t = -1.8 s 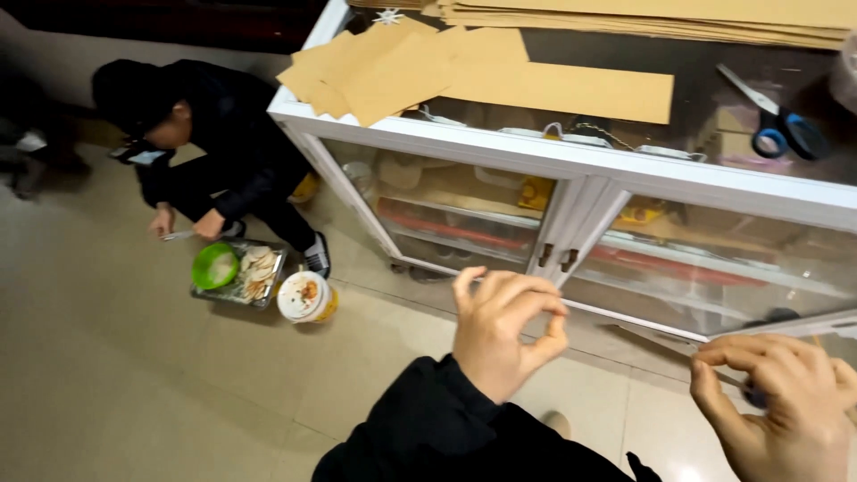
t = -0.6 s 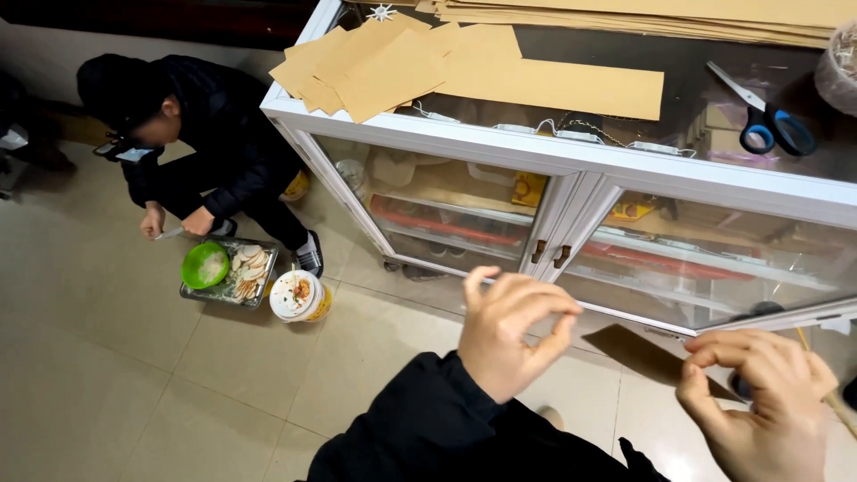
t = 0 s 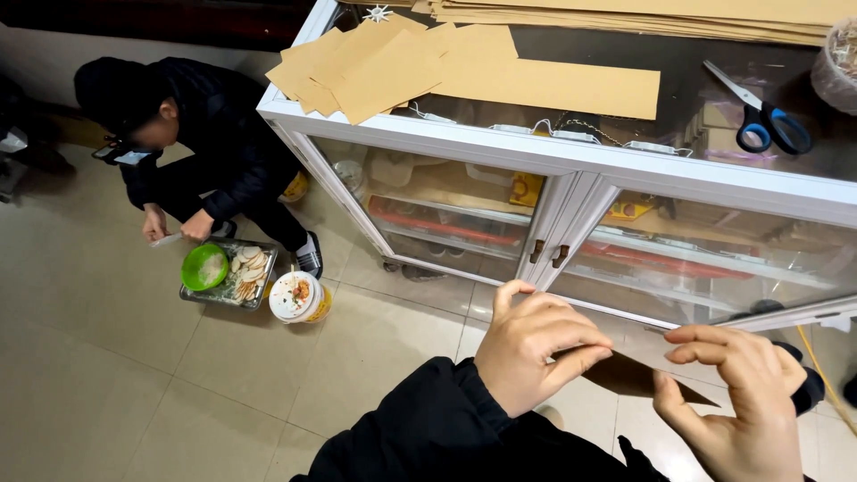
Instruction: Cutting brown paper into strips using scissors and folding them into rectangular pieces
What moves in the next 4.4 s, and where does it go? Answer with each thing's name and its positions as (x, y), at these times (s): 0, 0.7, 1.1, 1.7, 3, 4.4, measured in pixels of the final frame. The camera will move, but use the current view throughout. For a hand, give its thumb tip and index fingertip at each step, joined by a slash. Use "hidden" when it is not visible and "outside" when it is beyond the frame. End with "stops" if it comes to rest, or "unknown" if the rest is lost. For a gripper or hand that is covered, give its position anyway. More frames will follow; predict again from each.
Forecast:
blue and black scissors: (759, 112) (759, 112) (759, 112) (759, 112) (759, 112) (715, 60)
brown paper rectangle: (635, 375) (640, 372) (620, 349) (552, 297) (588, 113) (594, 0)
left hand: (610, 349)/(606, 347) (624, 353)/(615, 355) (589, 319)/(582, 324) (521, 283)/(520, 285) (646, 118)/(634, 159) (653, 9)/(643, 51)
right hand: (657, 371)/(672, 364) (651, 370)/(657, 377) (682, 379)/(688, 384) (639, 355)/(647, 349) (718, 134)/(698, 143) (698, 82)/(714, 57)

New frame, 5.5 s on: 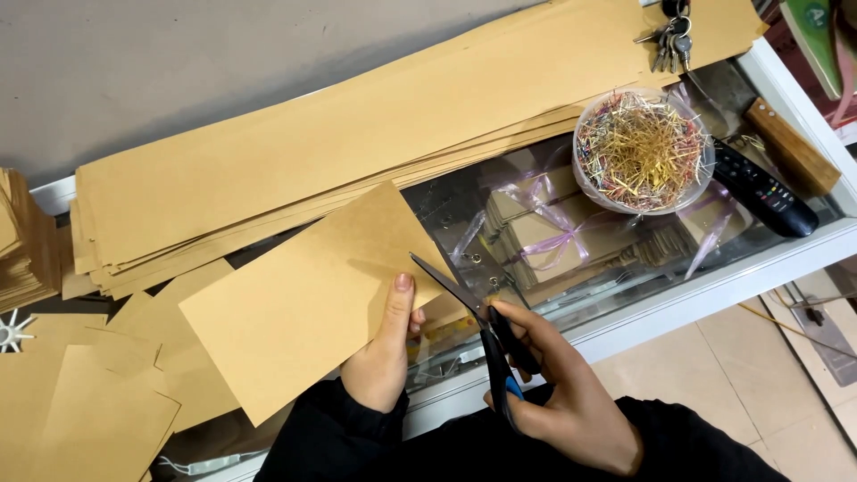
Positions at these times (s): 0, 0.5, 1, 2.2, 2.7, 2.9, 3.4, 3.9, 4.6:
blue and black scissors: (487, 329) (489, 329) (489, 325) (504, 324) (506, 325) (511, 321) stops
brown paper rectangle: (316, 303) (316, 297) (316, 296) (362, 287) (366, 288) (388, 292) (398, 295) (389, 291) (397, 290)
left hand: (400, 275)/(418, 322) (395, 270)/(417, 322) (399, 268)/(418, 317) (433, 280)/(447, 329) (436, 281)/(448, 337) (453, 292)/(463, 339) (459, 297)/(467, 340) (452, 293)/(457, 346) (459, 295)/(459, 351)
right hand: (490, 395)/(494, 307) (491, 389)/(490, 306) (490, 385)/(490, 308) (496, 380)/(506, 306) (498, 379)/(508, 307) stops

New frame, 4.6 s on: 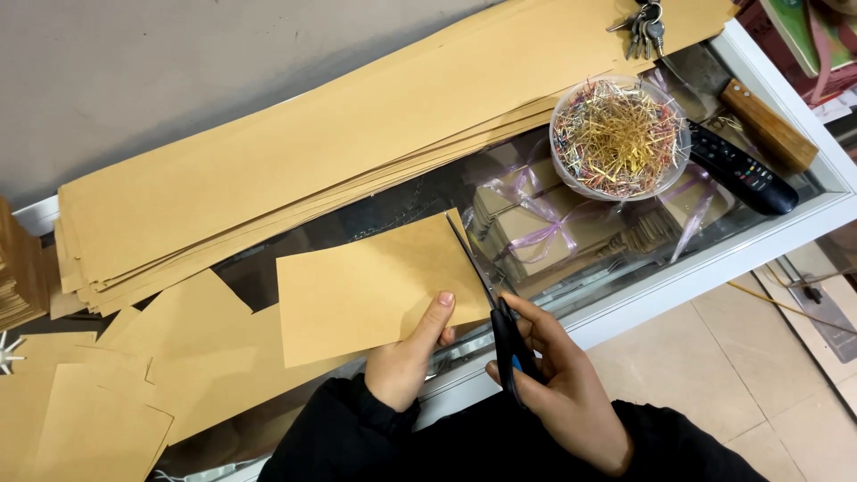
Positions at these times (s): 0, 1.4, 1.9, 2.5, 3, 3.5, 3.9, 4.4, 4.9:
blue and black scissors: (499, 313) (513, 319) (533, 354) (525, 272) (505, 256) (486, 246) (471, 269) (416, 304) (416, 304)
brown paper rectangle: (379, 289) (392, 287) (216, 330) (53, 445) (67, 466) stops
brown paper strip: (257, 361) (257, 361) (257, 361) (257, 361) (255, 380) (278, 358) (291, 358) (433, 330) (387, 362)
left hand: (444, 291)/(447, 346) (451, 292)/(457, 339) (284, 293)/(305, 322) (100, 395)/(106, 424) (328, 330)/(231, 324) (359, 324)/(265, 316) (359, 360)/(313, 307) (449, 453)/(440, 357) (381, 333)/(388, 328)
right hand: (490, 369)/(499, 296) (501, 361)/(507, 304) (575, 374)/(540, 331) (581, 280)/(565, 246) (550, 262)/(554, 218) (547, 256)/(542, 206) (531, 275)/(537, 223) (473, 305)/(470, 280) (454, 307)/(449, 287)

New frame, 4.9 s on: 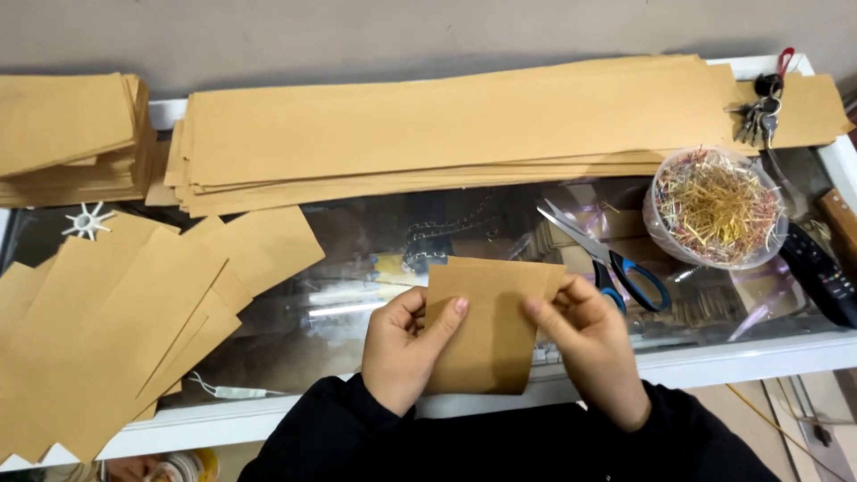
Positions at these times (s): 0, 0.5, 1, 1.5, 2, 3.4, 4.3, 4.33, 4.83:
brown paper strip: (487, 325) (493, 353) (500, 381) (499, 377) (542, 297) (548, 334) (511, 307) stops
left hand: (461, 307)/(463, 306) (468, 322)/(471, 316) (491, 344)/(488, 346) (493, 339)/(490, 341) (457, 311)/(457, 311) (522, 320)/(522, 342) (476, 284)/(477, 301) (471, 281)/(473, 299) (466, 276)/(470, 295)
right hand: (530, 306)/(527, 288) (554, 313)/(547, 296) (522, 320)/(515, 311) (526, 321)/(521, 316) (643, 267)/(638, 262) (569, 318)/(565, 330) (547, 310)/(547, 310) (552, 308)/(551, 309) (553, 306)/(551, 306)

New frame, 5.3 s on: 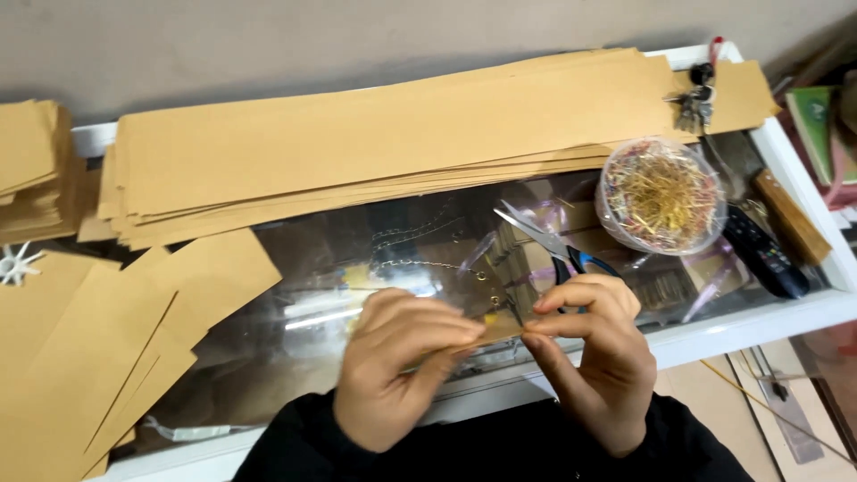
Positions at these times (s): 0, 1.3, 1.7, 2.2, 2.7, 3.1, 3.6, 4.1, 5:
blue and black scissors: (561, 252) (561, 252) (561, 252) (561, 252) (561, 252) (565, 258) (498, 331) (463, 320) (460, 325)
brown paper strip: (495, 336) (432, 326) (449, 353) (439, 273) (400, 285) (375, 282) (381, 256) (375, 254) (365, 258)
left hand: (459, 343)/(470, 337) (397, 292)/(393, 282) (423, 308)/(427, 300) (487, 355)/(496, 356) (433, 305)/(439, 294) (418, 293)/(418, 296) (411, 267)/(427, 255) (409, 269)/(434, 257) (401, 266)/(423, 247)

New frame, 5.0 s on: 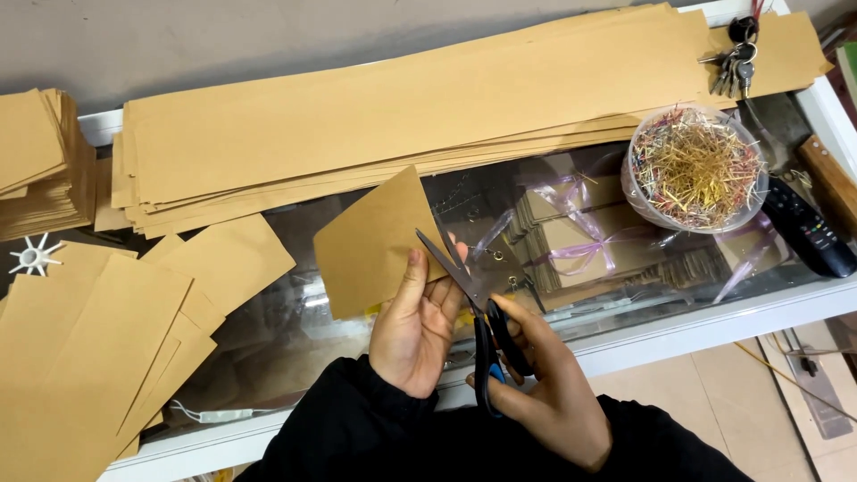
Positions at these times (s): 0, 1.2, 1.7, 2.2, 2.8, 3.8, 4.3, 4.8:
brown paper strip: (379, 245) (376, 245) (380, 248) (382, 249) (391, 253) (388, 253) (395, 259) (393, 262)
left hand: (417, 254)/(439, 232) (408, 253)/(432, 228) (414, 254)/(433, 234) (409, 254)/(432, 232) (422, 259)/(439, 241) (421, 255)/(450, 240) (429, 263)/(451, 250) (429, 264)/(458, 250)
right hand: (473, 380)/(486, 301) (475, 383)/(489, 305) (474, 379)/(488, 304) (476, 376)/(489, 305) (478, 370)/(488, 301) (479, 368)/(488, 299) stops

